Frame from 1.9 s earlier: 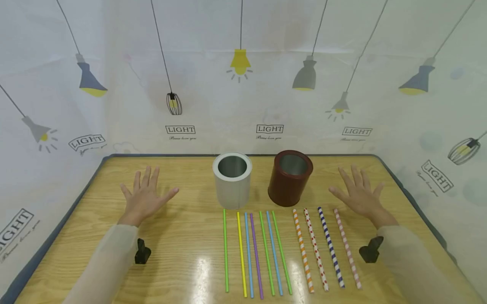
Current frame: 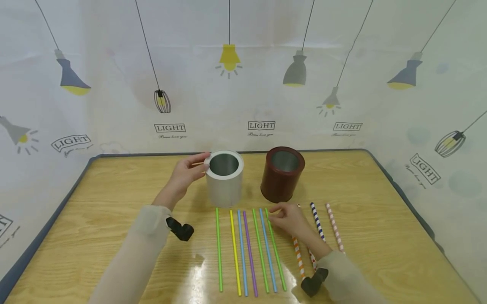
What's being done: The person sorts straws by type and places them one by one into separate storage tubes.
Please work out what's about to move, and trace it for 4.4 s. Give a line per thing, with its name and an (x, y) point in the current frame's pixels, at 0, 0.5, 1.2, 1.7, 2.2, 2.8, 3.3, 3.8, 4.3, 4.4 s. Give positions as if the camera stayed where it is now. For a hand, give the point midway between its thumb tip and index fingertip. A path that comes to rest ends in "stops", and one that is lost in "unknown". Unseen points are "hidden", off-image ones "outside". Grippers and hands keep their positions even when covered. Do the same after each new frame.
green plastic straw: (275, 248) (276, 248) (278, 247) (280, 243) (279, 219) (262, 176) (241, 142) (227, 142) (216, 161) (216, 161)
right hand: (269, 212) (266, 213) (267, 213) (266, 210) (265, 187) (257, 143) (246, 113) (230, 120) (216, 147) (217, 150)

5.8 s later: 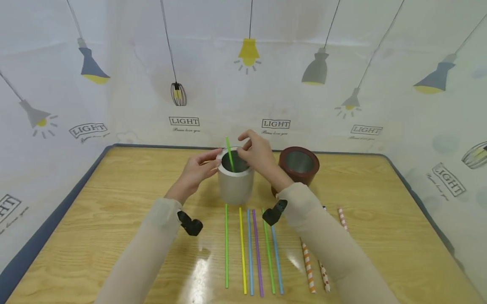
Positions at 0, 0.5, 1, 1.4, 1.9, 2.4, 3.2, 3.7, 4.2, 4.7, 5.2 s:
blue plastic straw: (276, 253) (276, 253) (276, 253) (276, 253) (276, 250) (277, 249) (283, 247) (285, 237) (284, 216) (276, 185) (266, 147)
right hand: (239, 146) (256, 158) (265, 192) (270, 203) (270, 207) (269, 210) (271, 209) (272, 194) (269, 174) (266, 144) (269, 112)

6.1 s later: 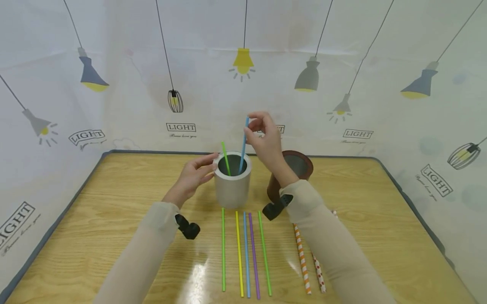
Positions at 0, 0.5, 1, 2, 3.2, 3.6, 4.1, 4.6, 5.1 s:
blue plastic straw: (243, 148) (236, 156) (231, 158) stops
right hand: (247, 124) (235, 139) (230, 145) (231, 144) (249, 159) (253, 177) (258, 196) (260, 207) (259, 210)

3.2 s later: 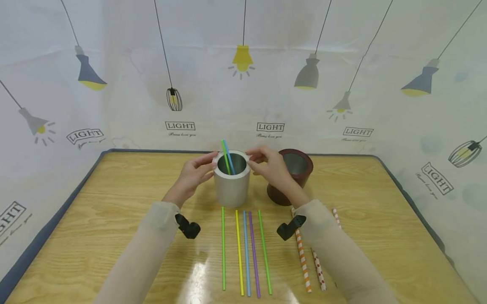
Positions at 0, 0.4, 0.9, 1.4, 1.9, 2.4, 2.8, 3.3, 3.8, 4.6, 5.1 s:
green plastic straw: (265, 252) (265, 252) (265, 252) (265, 252) (265, 251) (265, 251) (266, 251) (270, 251) (270, 237) (261, 180) (250, 145)
right hand: (248, 158) (253, 176) (258, 195) (260, 206) (259, 209) (259, 210) (260, 211) (260, 210) (260, 196) (256, 142) (254, 112)

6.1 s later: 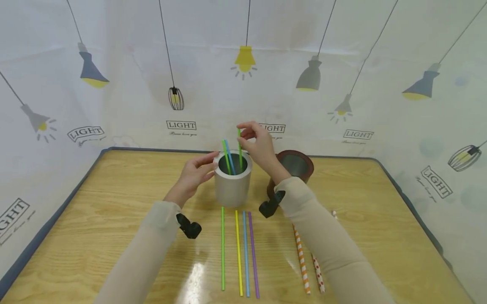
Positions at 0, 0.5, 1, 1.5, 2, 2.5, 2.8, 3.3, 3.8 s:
right hand: (239, 133) (234, 143) (233, 143) (232, 141) (238, 145) (252, 160) (252, 165) (252, 180) (254, 201)

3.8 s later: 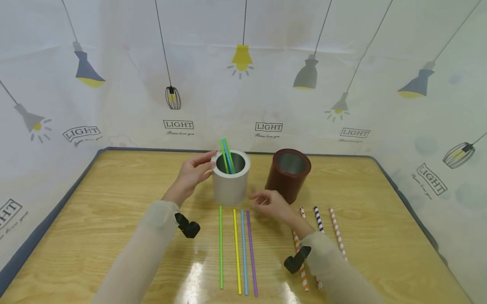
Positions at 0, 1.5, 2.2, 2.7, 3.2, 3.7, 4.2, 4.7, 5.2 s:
purple plastic straw: (252, 253) (252, 253) (261, 249) (260, 250) (260, 245) (262, 233) (261, 211) (259, 180) (256, 152)
right hand: (252, 200) (247, 212) (250, 211) (250, 211) (251, 206) (252, 194) (254, 175) (255, 147) (257, 120)

